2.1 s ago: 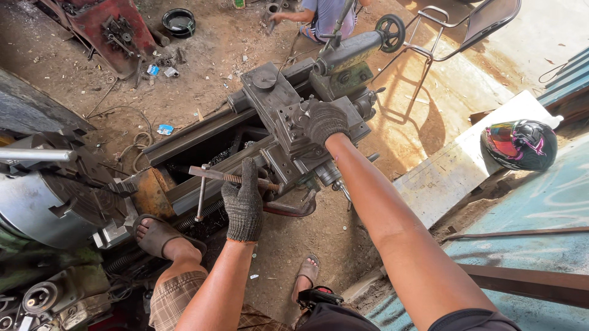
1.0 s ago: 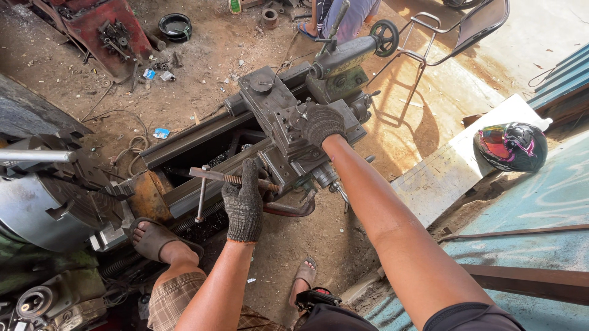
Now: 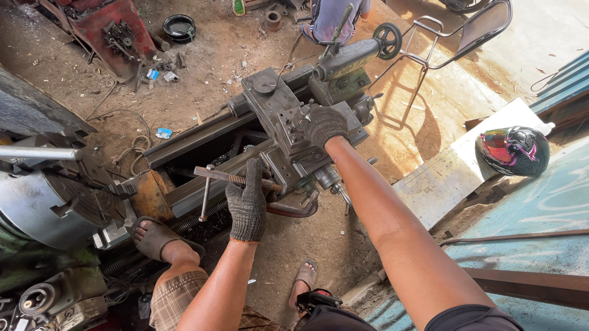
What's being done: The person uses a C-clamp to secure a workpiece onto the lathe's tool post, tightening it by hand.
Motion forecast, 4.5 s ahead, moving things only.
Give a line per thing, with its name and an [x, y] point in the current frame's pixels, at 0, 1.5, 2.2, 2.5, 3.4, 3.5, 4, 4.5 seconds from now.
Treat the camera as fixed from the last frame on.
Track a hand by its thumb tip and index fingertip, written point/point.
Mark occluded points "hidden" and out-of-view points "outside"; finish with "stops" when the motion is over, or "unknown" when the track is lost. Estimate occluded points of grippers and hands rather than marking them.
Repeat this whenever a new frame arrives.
worn red metal C-clamp: [261, 193] [261, 192] [260, 191] [257, 191] [249, 196] [246, 198] [242, 194] [252, 206]
left hand: [260, 163]/[270, 174] [258, 161]/[269, 175] [257, 161]/[264, 173] [250, 158]/[264, 172] [227, 155]/[252, 165] [226, 157]/[251, 165] [219, 158]/[242, 163] [236, 160]/[269, 167]
right hand: [305, 122]/[314, 119] [306, 122]/[315, 117] [305, 121]/[315, 119] [303, 113]/[312, 117] [291, 183]/[281, 195] [281, 183]/[271, 201] [305, 180]/[299, 195] [248, 262]/[252, 228]

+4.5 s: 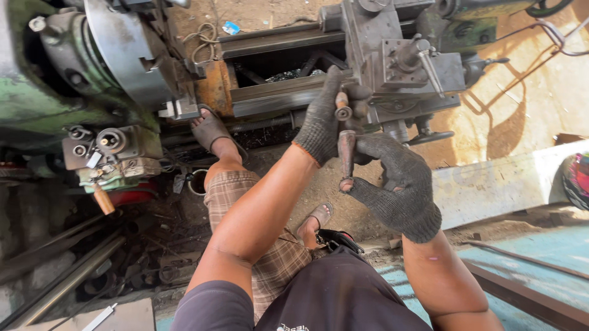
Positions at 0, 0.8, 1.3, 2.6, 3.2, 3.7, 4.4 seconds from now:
worn red metal C-clamp: [345, 127] [352, 114] [330, 110] [347, 111] [347, 116] [342, 112] [340, 110]
left hand: [337, 72]/[368, 93] [327, 52]/[382, 76] [322, 60]/[341, 74] [346, 60]/[359, 75] [348, 66]/[361, 84] [339, 60]/[353, 78] [337, 60]/[349, 79]
right hand: [336, 180]/[350, 148] [347, 181]/[358, 145] [325, 170]/[337, 139] [331, 216]/[346, 164] [350, 125]/[362, 22] [381, 233]/[349, 137] [355, 220]/[341, 136]

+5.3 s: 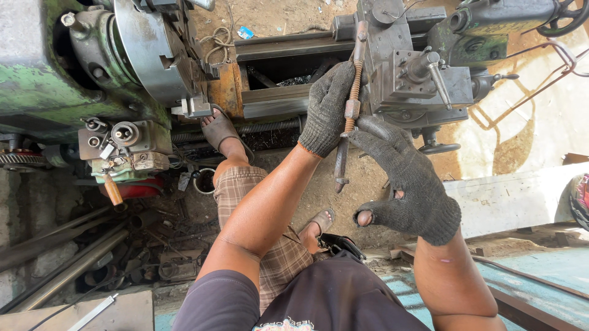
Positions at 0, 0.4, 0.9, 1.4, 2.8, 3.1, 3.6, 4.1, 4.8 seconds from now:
worn red metal C-clamp: [352, 112] [351, 113] [351, 115] [346, 116] [348, 114] [346, 110] [349, 99] [381, 101] [389, 97]
left hand: [353, 70]/[361, 86] [351, 64]/[362, 82] [354, 65]/[362, 86] [347, 68]/[360, 80] [350, 68]/[362, 83] [341, 61]/[354, 81] [328, 57]/[344, 70] [370, 90]/[381, 66] [381, 110]/[382, 68]
right hand: [360, 222]/[354, 134] [358, 221]/[351, 134] [358, 224]/[353, 137] [335, 218]/[347, 135] [354, 175]/[365, 131] [348, 197]/[366, 142] [374, 158]/[369, 145] [456, 120]/[452, 101] [457, 127]/[447, 118]

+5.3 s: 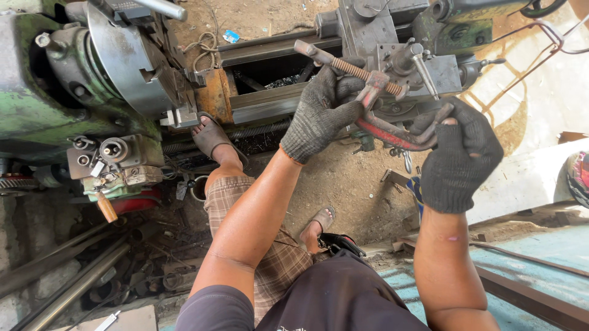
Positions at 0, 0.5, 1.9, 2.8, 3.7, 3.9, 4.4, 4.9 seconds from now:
worn red metal C-clamp: [370, 97] [358, 104] [349, 108] [337, 108] stops
left hand: [364, 107]/[363, 68] [358, 91]/[361, 79] [354, 82]/[353, 72] [337, 74]/[338, 79] [335, 76]/[345, 78] stops
right hand: [445, 120]/[428, 125] [399, 150]/[411, 130] [373, 153]/[382, 131] [401, 65]/[423, 16] [399, 60]/[423, 59] [398, 65]/[425, 61] stops

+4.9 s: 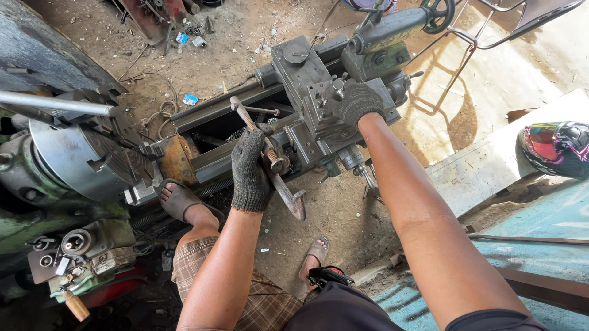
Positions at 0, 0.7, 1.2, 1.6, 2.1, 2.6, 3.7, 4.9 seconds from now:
right hand: [327, 103]/[348, 96] [327, 101]/[348, 95] [328, 101]/[348, 95] [331, 98]/[347, 95] [338, 105]/[348, 94] [333, 103]/[349, 94] [326, 104]/[348, 96] [325, 105]/[344, 77]

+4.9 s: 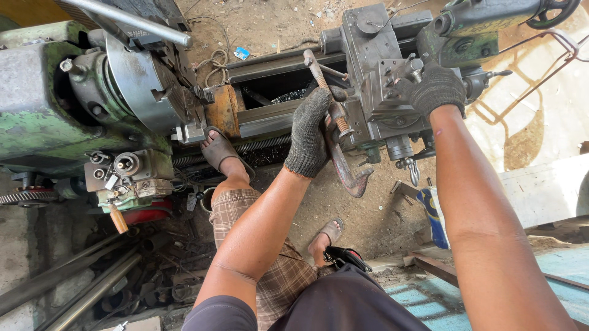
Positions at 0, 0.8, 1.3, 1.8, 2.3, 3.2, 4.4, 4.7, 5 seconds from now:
right hand: [396, 83]/[425, 56] [401, 81]/[424, 79] stops

